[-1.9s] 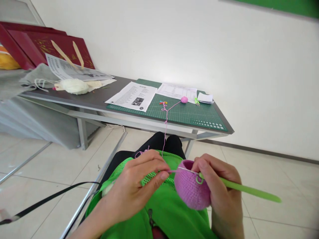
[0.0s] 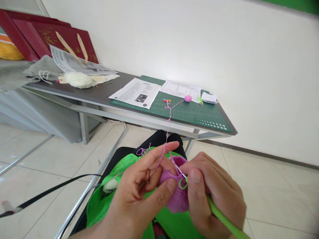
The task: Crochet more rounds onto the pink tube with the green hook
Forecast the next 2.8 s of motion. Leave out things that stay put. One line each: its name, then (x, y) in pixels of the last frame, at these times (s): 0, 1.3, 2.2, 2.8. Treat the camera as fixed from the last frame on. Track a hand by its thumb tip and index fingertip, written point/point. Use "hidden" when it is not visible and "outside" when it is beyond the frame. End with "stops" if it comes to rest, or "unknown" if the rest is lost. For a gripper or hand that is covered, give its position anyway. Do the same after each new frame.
green crochet hook: (214, 209) hidden hidden (249, 228)
pink crocheted tube: (176, 187) (179, 191) (179, 193) (183, 194)
pink yarn strand: (164, 149) (171, 157) (167, 149) (172, 155)
left hand: (176, 177)/(176, 145) (182, 190)/(187, 155) (185, 171)/(180, 145) (188, 183)/(189, 155)
right hand: (189, 170)/(180, 183) (185, 190)/(196, 214) unknown

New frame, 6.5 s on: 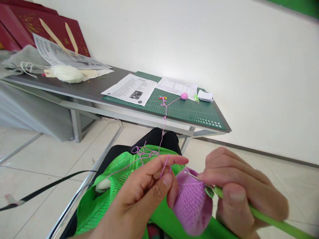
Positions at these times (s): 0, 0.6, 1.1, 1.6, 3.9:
green crochet hook: (244, 206) (232, 211) (233, 215) (228, 217) (227, 214)
pink crocheted tube: (192, 202) (187, 211) (187, 214) (187, 213) (182, 210)
pink yarn strand: (167, 161) (162, 147) (163, 149) (167, 152) (165, 153)
left hand: (175, 171)/(188, 164) (195, 190)/(178, 132) (193, 195)/(180, 141) (200, 199)/(186, 145) (187, 196)/(181, 148)
right hand: (222, 179)/(197, 186) (202, 179)/(194, 198) (202, 187)/(193, 197) (214, 220)/(201, 212) (176, 209)/(184, 205)

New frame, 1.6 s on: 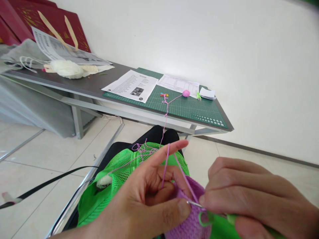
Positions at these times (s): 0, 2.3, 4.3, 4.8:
green crochet hook: (234, 220) (232, 215) (216, 206) (234, 204)
pink crocheted tube: (188, 214) (184, 210) (184, 208) (190, 196)
pink yarn strand: (168, 149) (167, 150) (170, 153) (158, 148)
left hand: (203, 199)/(188, 143) (189, 196)/(183, 146) (197, 203)/(191, 151) (170, 156)/(173, 143)
right hand: (219, 224)/(204, 212) (178, 210)/(186, 204) (225, 231)/(194, 189) unknown

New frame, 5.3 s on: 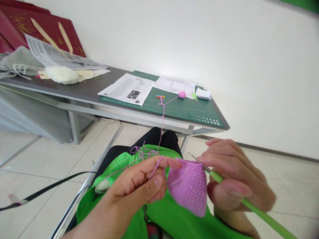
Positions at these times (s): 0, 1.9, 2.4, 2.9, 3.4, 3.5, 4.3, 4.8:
green crochet hook: (242, 199) hidden hidden (296, 169) (258, 167) (235, 167) (217, 167) (212, 168)
pink crocheted tube: (188, 187) hidden hidden (270, 178) (219, 182) (203, 183) (185, 180) (181, 180)
pink yarn strand: (159, 163) (119, 146) (130, 130) (136, 145) (149, 154) (149, 154) (161, 177) (149, 150)
left hand: (167, 172)/(181, 168) (122, 121)/(126, 118) (134, 129)/(130, 119) (137, 136)/(135, 129) (166, 181)/(173, 206) (168, 170)/(170, 199) (159, 145)/(163, 163) (129, 133)/(137, 129)

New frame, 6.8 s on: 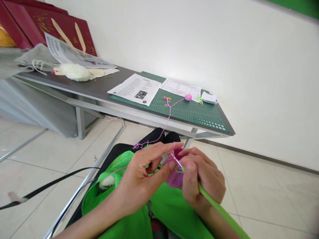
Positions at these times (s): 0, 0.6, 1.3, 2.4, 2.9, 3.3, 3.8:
green crochet hook: (207, 196) (205, 195) (205, 196) (239, 198) (194, 193) (197, 202) (219, 213)
pink crocheted tube: (174, 173) (172, 173) (170, 177) (176, 194) (178, 194) (168, 166) (171, 190)
pink yarn strand: (172, 147) (167, 146) (164, 143) (169, 148) (172, 154) (158, 147) (162, 146)
left hand: (180, 161)/(184, 145) (183, 165)/(183, 144) (179, 162)/(180, 140) (182, 174)/(185, 145) (185, 180)/(189, 151) (176, 165)/(171, 139) (180, 169)/(180, 143)
right hand: (185, 162)/(176, 172) (183, 165)/(174, 163) (184, 159)/(175, 167) (201, 184)/(188, 187) (199, 190)/(195, 201) (179, 162)/(172, 175) (194, 184)/(184, 184)

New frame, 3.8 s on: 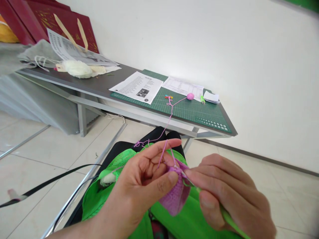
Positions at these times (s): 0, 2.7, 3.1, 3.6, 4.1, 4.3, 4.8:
green crochet hook: (224, 214) (242, 217) (220, 211) (232, 209) (255, 197) (264, 190) (253, 198)
pink crocheted tube: (174, 190) (190, 205) (188, 194) (188, 190) (197, 172) (200, 190) (191, 187)
pink yarn strand: (165, 145) (182, 153) (174, 145) (170, 148) (174, 153) (184, 150) (186, 165)
left hand: (184, 168)/(183, 142) (200, 192)/(200, 153) (198, 182)/(187, 136) (179, 154)/(182, 142) (181, 157)/(188, 152) (197, 160)/(196, 150) (199, 175)/(205, 190)
right hand: (198, 184)/(188, 184) (211, 179)/(203, 192) (208, 197)/(192, 184) (216, 181)/(198, 183) (232, 169)/(210, 173) (218, 152)/(212, 178) (209, 218)/(196, 186)

